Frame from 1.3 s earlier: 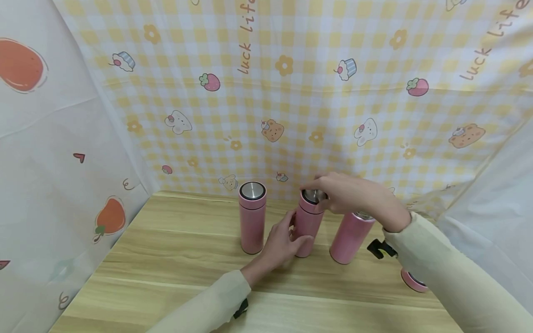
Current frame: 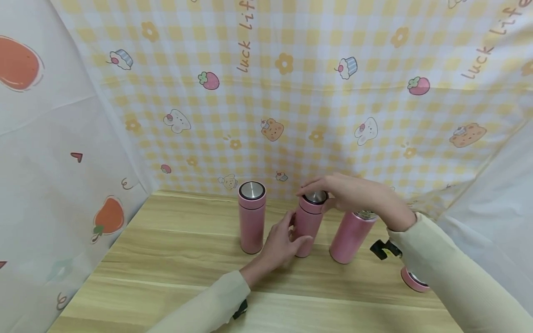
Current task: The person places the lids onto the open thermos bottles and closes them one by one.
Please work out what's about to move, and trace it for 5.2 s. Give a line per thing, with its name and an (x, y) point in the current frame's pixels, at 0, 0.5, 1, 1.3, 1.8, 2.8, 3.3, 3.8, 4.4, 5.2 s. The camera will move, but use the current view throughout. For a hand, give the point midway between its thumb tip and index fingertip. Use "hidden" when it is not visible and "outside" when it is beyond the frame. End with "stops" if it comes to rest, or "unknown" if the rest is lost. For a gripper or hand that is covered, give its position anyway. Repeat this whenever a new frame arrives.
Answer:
pink thermos lid with steel top: (415, 279) (415, 279) (415, 279) (415, 279) (415, 279) (415, 279) (415, 279) (419, 275) (417, 273) (415, 241)
left hand: (304, 223) (303, 223) (302, 222) (298, 229) (294, 255) (339, 240) (350, 232) (354, 228) stops
right hand: (309, 204) (308, 204) (315, 200) (339, 198) (384, 214) (412, 262) (410, 272) (409, 276) (408, 274) (406, 244)

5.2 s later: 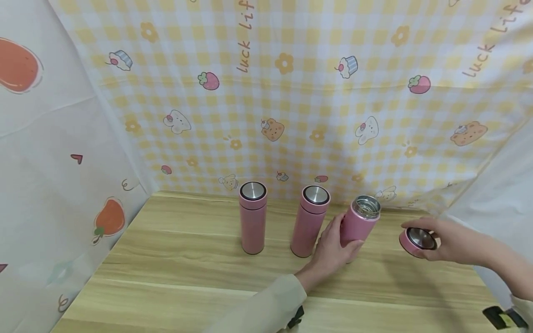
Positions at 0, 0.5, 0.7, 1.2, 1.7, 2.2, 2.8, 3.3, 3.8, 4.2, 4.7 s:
pink thermos lid with steel top: (418, 241) (416, 223) (411, 217) (401, 206) (386, 201) (374, 201) (369, 203) stops
right hand: (408, 243) (404, 224) (400, 218) (390, 208) (374, 203) (363, 202) (359, 205) (358, 206) (357, 205) (356, 202) (363, 209)

